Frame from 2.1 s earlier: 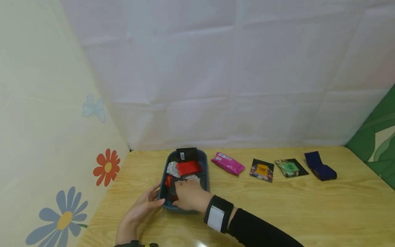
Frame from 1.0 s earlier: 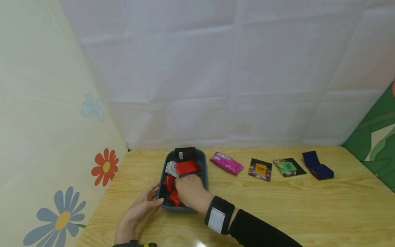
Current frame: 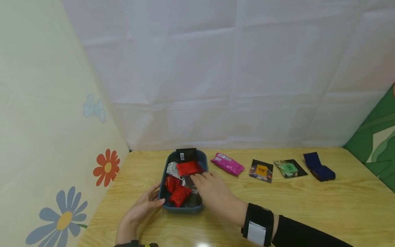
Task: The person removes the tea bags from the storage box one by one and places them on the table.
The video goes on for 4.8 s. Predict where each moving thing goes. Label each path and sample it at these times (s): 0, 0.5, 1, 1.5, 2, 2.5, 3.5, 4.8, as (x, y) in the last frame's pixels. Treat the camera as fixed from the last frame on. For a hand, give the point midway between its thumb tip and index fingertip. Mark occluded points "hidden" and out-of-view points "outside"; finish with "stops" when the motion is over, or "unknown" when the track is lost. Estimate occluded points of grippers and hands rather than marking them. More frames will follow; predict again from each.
black tea sachet with barcode: (189, 181) (209, 175) (220, 178) (221, 183) (223, 185) (223, 186) (226, 187) (226, 187)
right hand: (206, 184) (224, 180) (235, 180) (236, 184) (233, 191) (233, 191) (208, 179) (186, 199)

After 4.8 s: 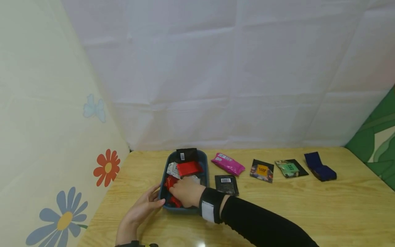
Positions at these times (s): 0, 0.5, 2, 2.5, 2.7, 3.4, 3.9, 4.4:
small puffy red tea packet: (177, 200) (177, 197) (203, 177) (226, 172) (236, 175) (250, 185) stops
right hand: (186, 199) (186, 196) (208, 177) (233, 173) (243, 175) (256, 184) stops

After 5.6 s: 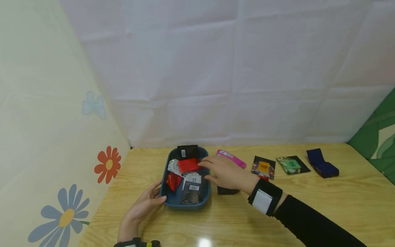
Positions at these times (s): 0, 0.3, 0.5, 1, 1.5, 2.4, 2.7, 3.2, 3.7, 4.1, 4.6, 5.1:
long flat red tea packet: (189, 165) (189, 165) (187, 165) (186, 166) (183, 166) (181, 167) (177, 166) (183, 168) (183, 166) (194, 173) (224, 182) (244, 186)
right hand: (210, 173) (201, 166) (196, 164) (198, 165) (197, 167) (193, 169) (190, 168) (194, 169) (192, 165) (202, 175) (234, 186) (254, 190)

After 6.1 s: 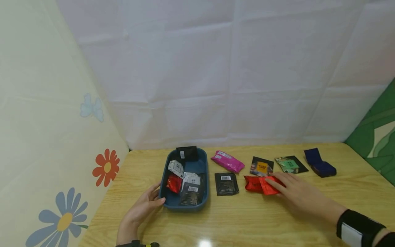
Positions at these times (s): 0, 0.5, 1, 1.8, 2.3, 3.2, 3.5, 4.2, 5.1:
long flat red tea packet: (270, 185) (280, 183) (280, 187) (281, 188) (287, 188) stops
right hand: (278, 188) (290, 186) (291, 189) (290, 191) (281, 179) (242, 177) (225, 179) (197, 187) (196, 193)

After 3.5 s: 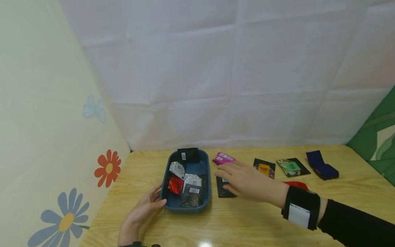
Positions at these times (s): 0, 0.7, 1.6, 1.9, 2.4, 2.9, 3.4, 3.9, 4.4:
black tea sachet with barcode: (192, 196) (192, 196) (189, 198) (188, 197) (186, 196) (188, 191) (191, 174) (209, 175) (234, 185)
right hand: (227, 181) (199, 189) (197, 195) (197, 194) (195, 193) (196, 186) (202, 171) (222, 168) (247, 179)

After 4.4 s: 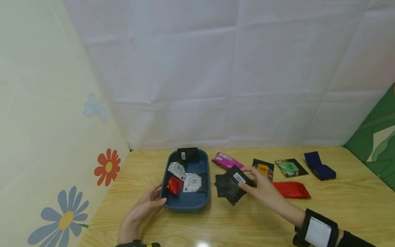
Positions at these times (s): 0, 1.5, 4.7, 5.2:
black tea sachet with barcode: (234, 185) (303, 172) (320, 193) (320, 193)
right hand: (247, 178) (322, 167) unknown

